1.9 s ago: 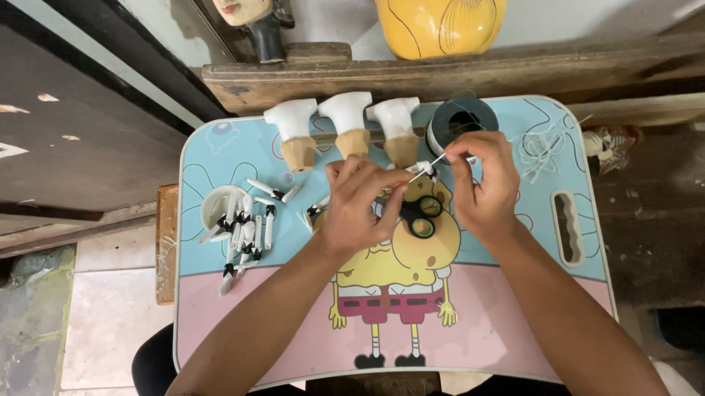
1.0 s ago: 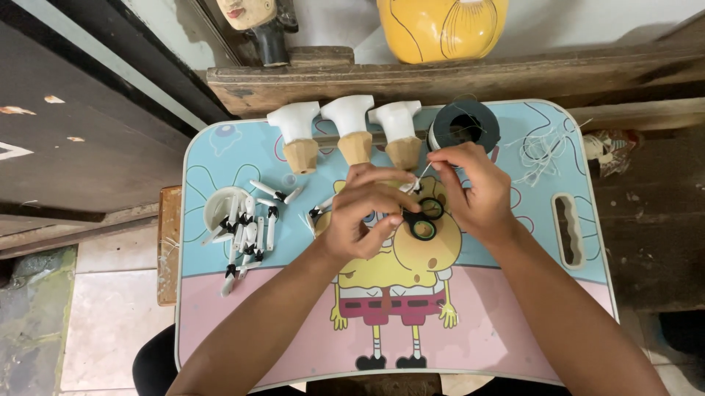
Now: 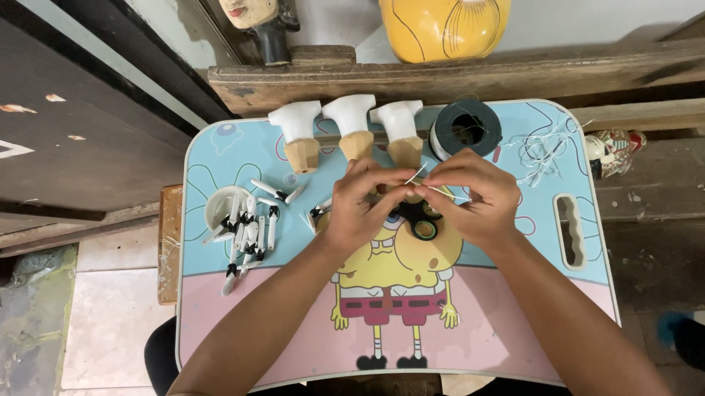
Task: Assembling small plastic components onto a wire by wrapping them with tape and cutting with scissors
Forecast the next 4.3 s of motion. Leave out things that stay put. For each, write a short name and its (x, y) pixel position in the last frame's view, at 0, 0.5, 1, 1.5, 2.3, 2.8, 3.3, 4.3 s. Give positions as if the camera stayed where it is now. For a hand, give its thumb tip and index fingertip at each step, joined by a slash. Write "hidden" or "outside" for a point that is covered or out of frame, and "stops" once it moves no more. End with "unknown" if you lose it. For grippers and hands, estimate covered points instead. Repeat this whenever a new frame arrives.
tied pair of white jointed puppet arms with black bands: (416, 195) (419, 200) (421, 200) (415, 206) (411, 201) (420, 198) (414, 204) (427, 171)
white string: (419, 179) (411, 174) (420, 178) (414, 183) (416, 189) (417, 181) (412, 182) (447, 157)
left hand: (412, 189)/(409, 168) (411, 186)/(405, 167) (411, 184)/(409, 170) (408, 183)/(411, 173) (411, 188)/(412, 183) (402, 178)/(408, 178) (402, 177)/(408, 176) (399, 175)/(400, 175)
right hand: (417, 185)/(425, 183) (418, 182)/(421, 179) (422, 171)/(422, 177) (422, 178)/(423, 177) (408, 199)/(421, 174) (430, 182)/(432, 163) (416, 185)/(412, 172) (482, 139)/(475, 139)

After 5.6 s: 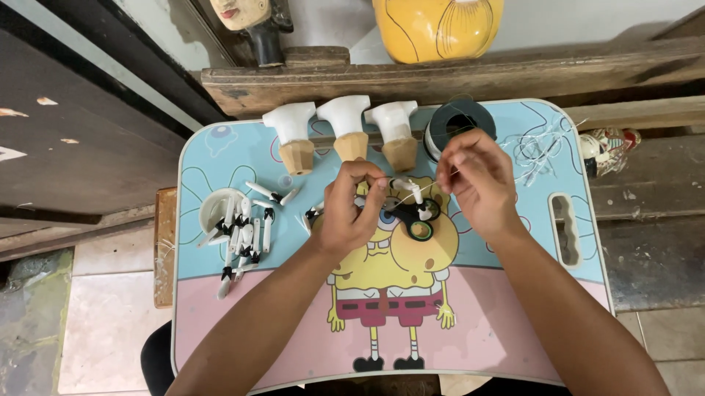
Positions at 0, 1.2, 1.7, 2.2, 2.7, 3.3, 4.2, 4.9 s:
tied pair of white jointed puppet arms with black bands: (415, 194) (413, 197) (413, 197) (404, 204) (408, 201) (412, 192) (422, 192) (418, 189)
white string: (423, 189) (411, 182) (412, 184) (409, 188) (415, 182) (418, 178) (424, 173) (416, 180)
left hand: (379, 179)/(380, 178) (407, 190)/(404, 193) (404, 192)/(394, 199) (399, 196)/(374, 222) (397, 190)/(377, 213) (401, 182)/(387, 202) (406, 186)/(403, 198) (401, 181)/(405, 186)
right hand: (457, 156)/(450, 154) (421, 181)/(415, 176) (421, 177)/(420, 177) (430, 172)/(418, 184) (428, 175)/(424, 176) (430, 173)/(432, 172) (439, 167)/(440, 166) (432, 170)/(432, 169)

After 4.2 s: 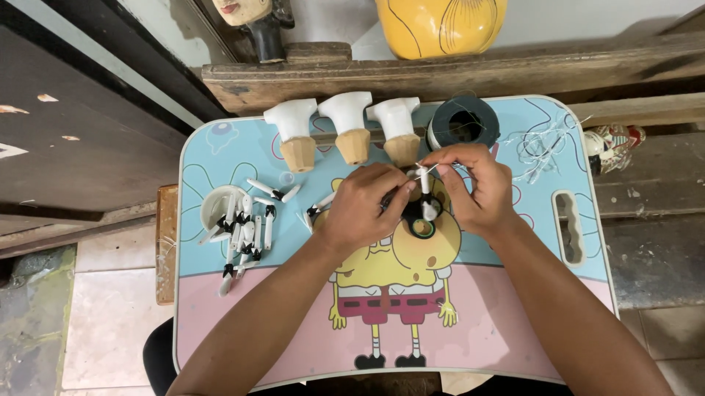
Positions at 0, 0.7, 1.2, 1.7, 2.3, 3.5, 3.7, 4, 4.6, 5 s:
tied pair of white jointed puppet arms with black bands: (425, 188) (421, 186) (422, 175) (418, 174) (415, 175) (409, 185) stops
white jointed puppet arm with black band: (229, 211) (229, 211) (229, 211) (229, 211) (229, 211) (229, 211) (229, 211) (232, 217) (232, 218) (268, 201)
left hand: (409, 182)/(406, 194) (404, 178)/(408, 183) (400, 181)/(411, 174) (397, 181)/(410, 180) (404, 198)/(410, 199) (242, 208)/(238, 185) (249, 214)/(243, 188) (247, 211)/(245, 193) (249, 212)/(241, 195) (273, 205)/(274, 208)
right hand: (442, 163)/(444, 162) (435, 166)/(435, 165) (437, 159)/(433, 162) (435, 166)/(432, 167) (433, 166)/(429, 168) stops

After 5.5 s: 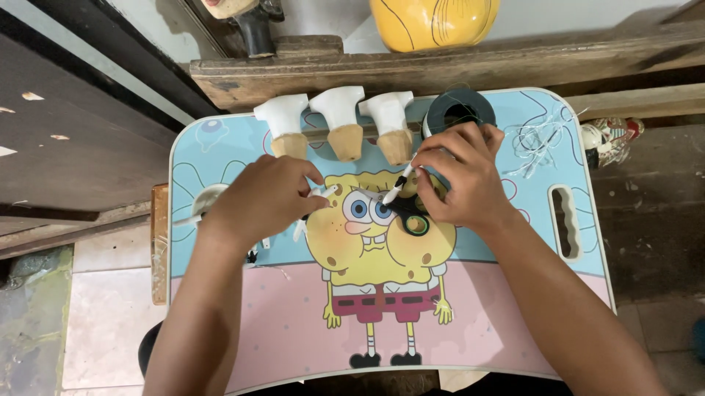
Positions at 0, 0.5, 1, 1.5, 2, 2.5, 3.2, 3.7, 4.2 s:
tied pair of white jointed puppet arms with black bands: (401, 181) (401, 188) (397, 182) (396, 182) (413, 173) (410, 174) (418, 176) (412, 178) (412, 179)
white jointed puppet arm with black band: (305, 215) (323, 201) (378, 209) (387, 205) (374, 211) (369, 215) (385, 190) (374, 196) (374, 197)
white string: (419, 155) (417, 161) (419, 157) (422, 154) (424, 150) (420, 152) (414, 155) (433, 148) (433, 148)
left hand: (314, 201)/(317, 188) (328, 206)/(326, 202) (386, 187)/(387, 183) (395, 180)/(392, 175) (383, 191)/(383, 186) (371, 196)/(371, 187) (399, 174)/(395, 151) (388, 166)/(389, 156) (388, 165)/(388, 157)
right hand: (418, 163)/(416, 170) (414, 172)/(418, 177) (407, 179)/(395, 167) (390, 203)/(395, 159) (423, 181)/(429, 149) (416, 181)/(416, 151) (406, 176)/(421, 137) (468, 121)/(471, 107) (462, 115)/(464, 117)

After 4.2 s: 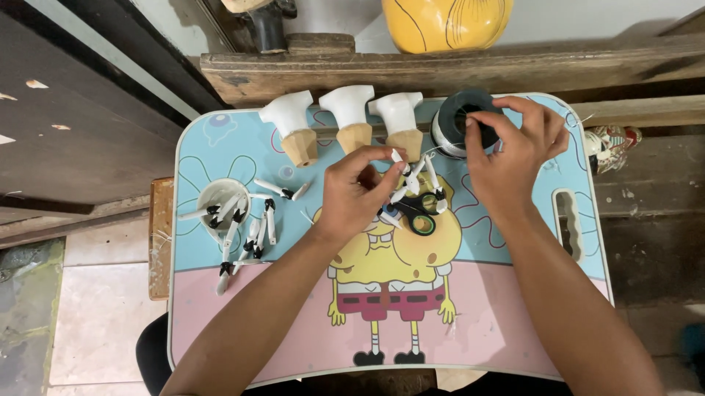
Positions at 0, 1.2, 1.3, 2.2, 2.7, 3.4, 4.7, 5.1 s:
white string: (443, 148) (427, 153) (428, 149) (436, 150) (428, 154) (430, 153) stops
left hand: (399, 164)/(400, 156) (404, 170)/(405, 153) (403, 168)/(402, 150) (407, 172)/(411, 159) (408, 176)/(413, 161) (407, 172)/(411, 157) (408, 174)/(409, 160) (398, 167)/(406, 154)
right hand: (473, 117)/(474, 119) (441, 142)/(432, 149) (444, 139)/(438, 140) (428, 163)/(449, 137) (420, 153)/(422, 163) (434, 152)/(438, 159) (430, 151)/(429, 160) (439, 160)/(435, 167)

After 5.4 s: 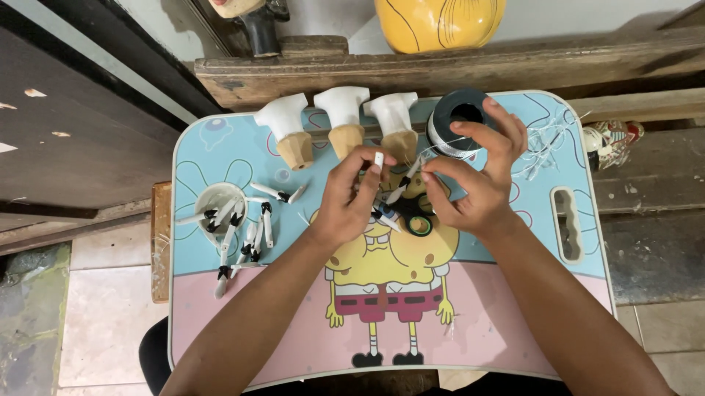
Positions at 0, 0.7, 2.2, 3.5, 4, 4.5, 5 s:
white jointed puppet arm with black band: (377, 201) (377, 211) (374, 217) stops
white string: (426, 152) (422, 153) (422, 154) (420, 159) (419, 160) (417, 163) (414, 165)
left hand: (377, 164)/(390, 164) (402, 180)/(401, 179) (403, 175)/(407, 166) (406, 178)/(407, 168) (402, 177)/(403, 168) (406, 175)/(407, 167) (401, 178)/(400, 168)
right hand: (431, 166)/(426, 171) (425, 172)/(419, 177) (407, 176)/(415, 177) (401, 177)/(409, 177) (404, 176)/(411, 178) (406, 172)/(411, 177) (410, 173)/(415, 177)

